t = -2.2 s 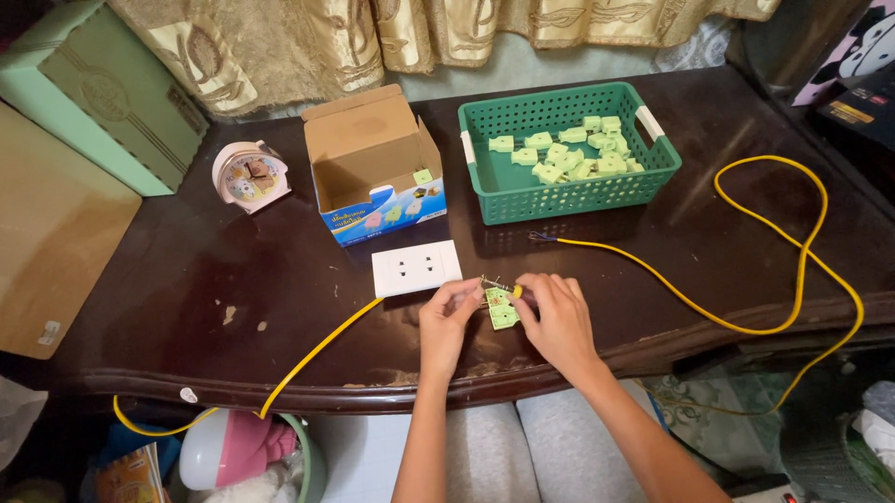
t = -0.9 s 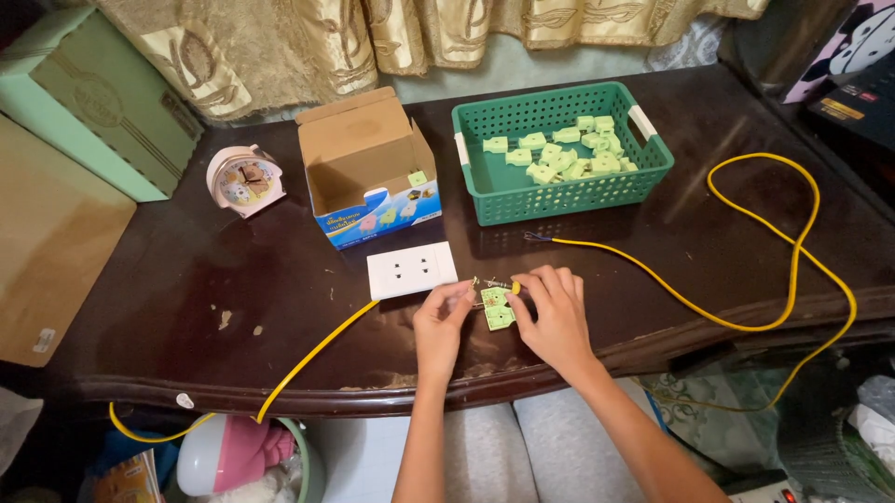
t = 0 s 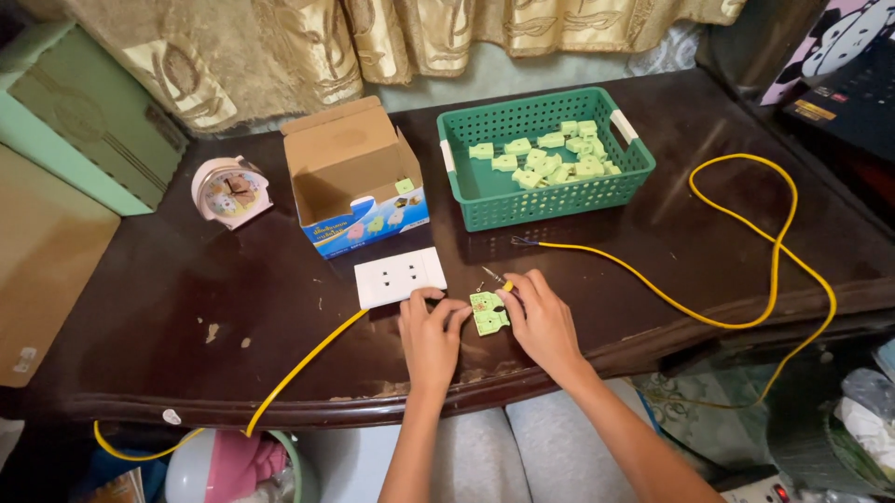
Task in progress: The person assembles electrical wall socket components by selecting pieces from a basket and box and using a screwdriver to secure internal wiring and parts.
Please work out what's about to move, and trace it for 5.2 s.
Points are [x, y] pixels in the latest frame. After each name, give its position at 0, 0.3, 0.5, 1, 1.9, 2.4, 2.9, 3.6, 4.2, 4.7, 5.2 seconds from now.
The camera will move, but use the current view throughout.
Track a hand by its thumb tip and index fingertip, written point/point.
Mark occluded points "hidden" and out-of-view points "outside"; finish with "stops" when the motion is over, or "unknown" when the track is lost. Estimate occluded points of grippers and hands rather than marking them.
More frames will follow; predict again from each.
left hand: [470, 310]/[463, 313] [462, 301]/[461, 308] [449, 290]/[454, 294] [462, 294]/[459, 289] [464, 296]/[459, 286] [462, 297]/[457, 287] [463, 299]/[459, 288] [468, 303]/[464, 291] [470, 304]/[466, 293] stops
right hand: [500, 295]/[506, 280] [497, 300]/[502, 286] [494, 303]/[497, 292] [494, 308]/[496, 297] [494, 307]/[495, 298] [493, 310]/[495, 301] [492, 305]/[496, 296] [494, 311]/[501, 297] stops

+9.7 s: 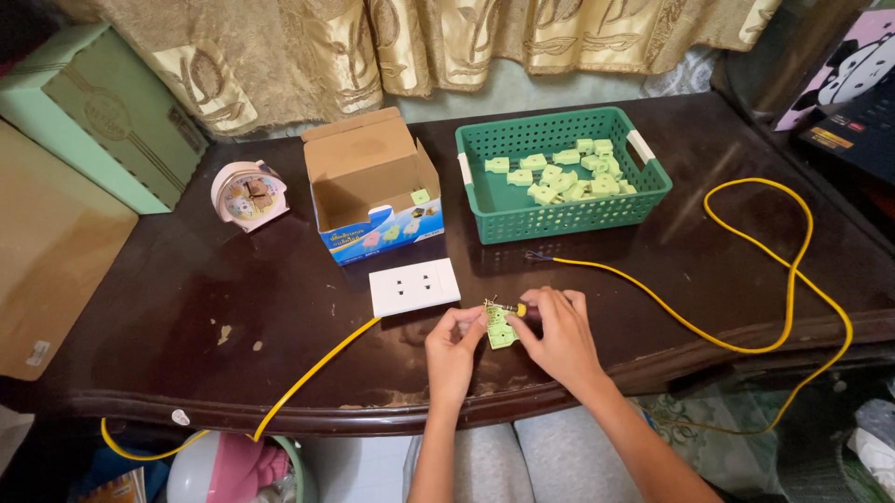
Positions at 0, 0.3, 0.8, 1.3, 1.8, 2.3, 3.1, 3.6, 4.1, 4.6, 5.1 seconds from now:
red and yellow screwdriver: [529, 310] [529, 307] [529, 309] [528, 308] [563, 280] [584, 251] stops
yellow electrical cable: [793, 270] [793, 270] [793, 270] [793, 270] [793, 270] [793, 270] [786, 258] stops
left hand: [487, 318]/[484, 307] [487, 318]/[485, 309] [486, 319]/[484, 309] [487, 319]/[485, 309] [472, 312]/[470, 296] [467, 308]/[471, 303] [479, 313]/[477, 304] [477, 313]/[469, 293] [474, 312]/[466, 294] [467, 320]/[452, 313] [462, 305]/[457, 311]
right hand: [512, 318]/[524, 307] [518, 316]/[522, 306] [516, 316]/[520, 304] [516, 315]/[519, 303] [551, 284]/[556, 274] [576, 252]/[579, 248] [553, 278]/[560, 278] [518, 306]/[517, 300] [527, 300]/[532, 298] stops

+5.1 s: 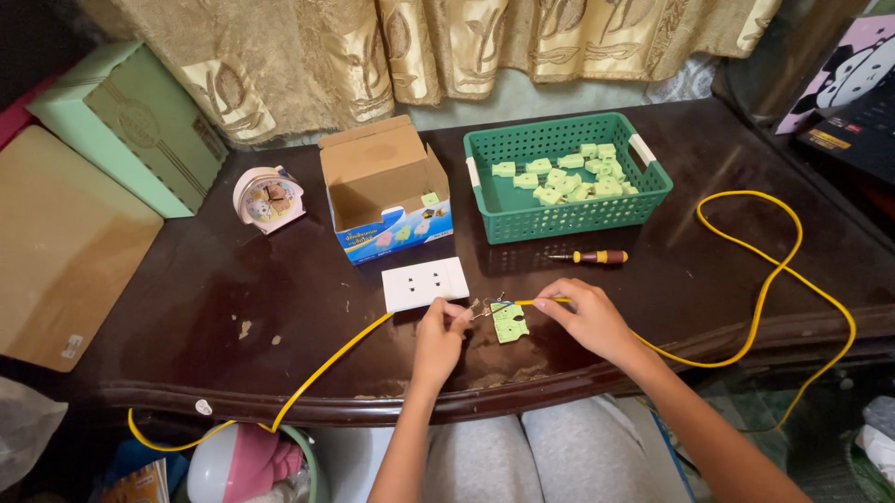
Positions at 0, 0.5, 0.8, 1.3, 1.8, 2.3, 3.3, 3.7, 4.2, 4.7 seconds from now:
light green plug cover half: [512, 331] [512, 331] [512, 331] [512, 331] [512, 331] [512, 331] [508, 326] [506, 336] [508, 313] [503, 309]
small brass plug pin: [471, 307] [476, 303] [478, 310] [479, 313] [491, 304] [491, 303] [486, 307] [486, 307] hidden hidden
left hand: [467, 312]/[462, 318] [474, 313]/[472, 311] [475, 315]/[470, 300] [475, 311]/[473, 299] [483, 307]/[490, 307] [478, 307]/[485, 309] [486, 329]/[487, 331] [494, 347]/[499, 335] [502, 328]/[503, 310] [500, 325]/[502, 314]

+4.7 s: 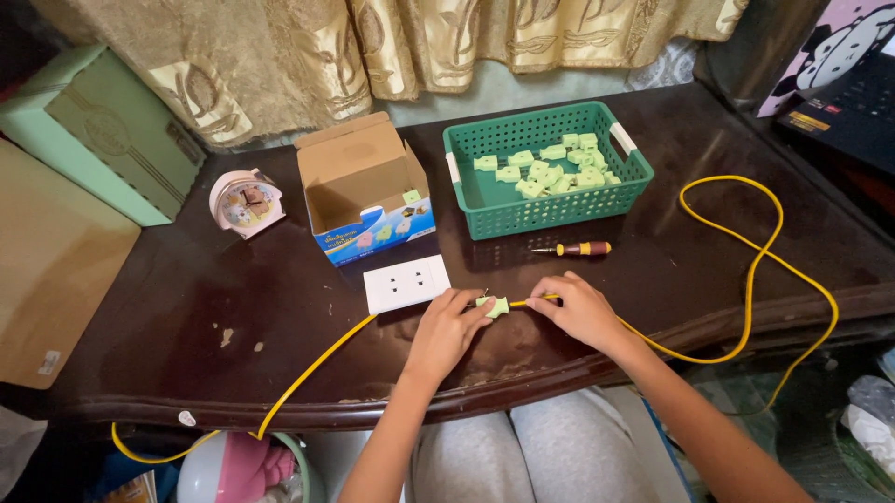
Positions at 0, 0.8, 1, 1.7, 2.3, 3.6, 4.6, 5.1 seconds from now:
yellow electrical cable: [764, 250] [762, 253] [768, 257] [771, 258] [755, 249] [744, 253] stops
light green plug base half: [492, 309] [494, 299] [513, 284] [505, 292] [469, 297] [441, 290] stops
light green plug cover half: [492, 305] [493, 293] [512, 280] [504, 290] [468, 294] [441, 292] stops
small brass plug pin: hidden hidden [497, 267] [489, 278] [456, 283] [435, 272] [448, 275] [442, 274]
small brass plug pin: hidden hidden [493, 273] [484, 285] hidden [428, 276] stops
left hand: [492, 320]/[493, 308] [484, 309]/[476, 283] [485, 308]/[477, 289] [490, 305]/[483, 313] [472, 300]/[457, 291] [443, 302]/[443, 291] [450, 302]/[456, 299] [446, 301]/[449, 295]
right hand: [531, 305]/[532, 305] [496, 305]/[497, 299] [512, 291]/[519, 285] [508, 298]/[508, 291] [479, 303]/[470, 295] [495, 292]/[498, 278] [460, 309]/[456, 303] [583, 262]/[586, 246]

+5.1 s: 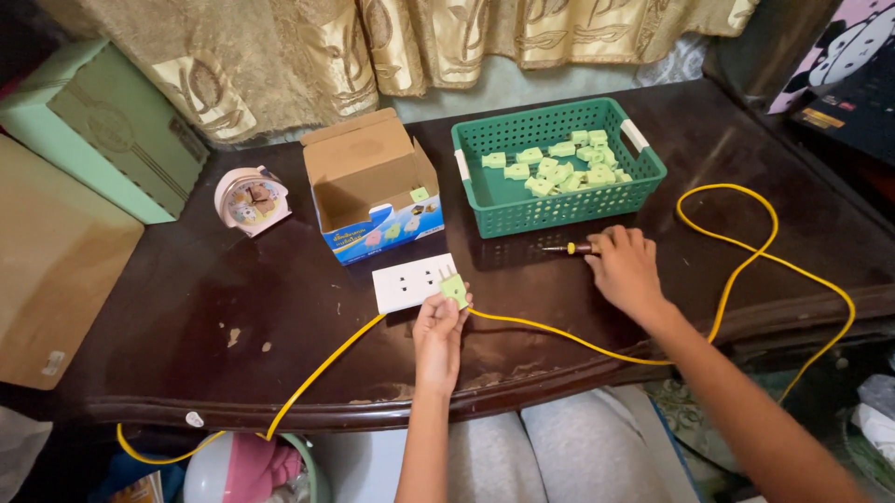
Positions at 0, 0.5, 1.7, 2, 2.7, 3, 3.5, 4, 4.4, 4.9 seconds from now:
red and yellow screwdriver: [582, 249] [505, 288] [499, 299] [501, 294] [497, 296] [495, 295] [496, 294] [496, 297] [497, 294] [494, 302]
small brass plug pin: [441, 274] [442, 275] [460, 277] stops
right hand: [590, 259]/[593, 243] [500, 300]/[497, 269] [487, 319]/[495, 293] [489, 289]/[503, 288] [487, 312]/[500, 294] [484, 297]/[498, 296] [481, 287]/[487, 291] [484, 316]/[499, 294] [479, 287]/[504, 302] [479, 325]/[492, 292]

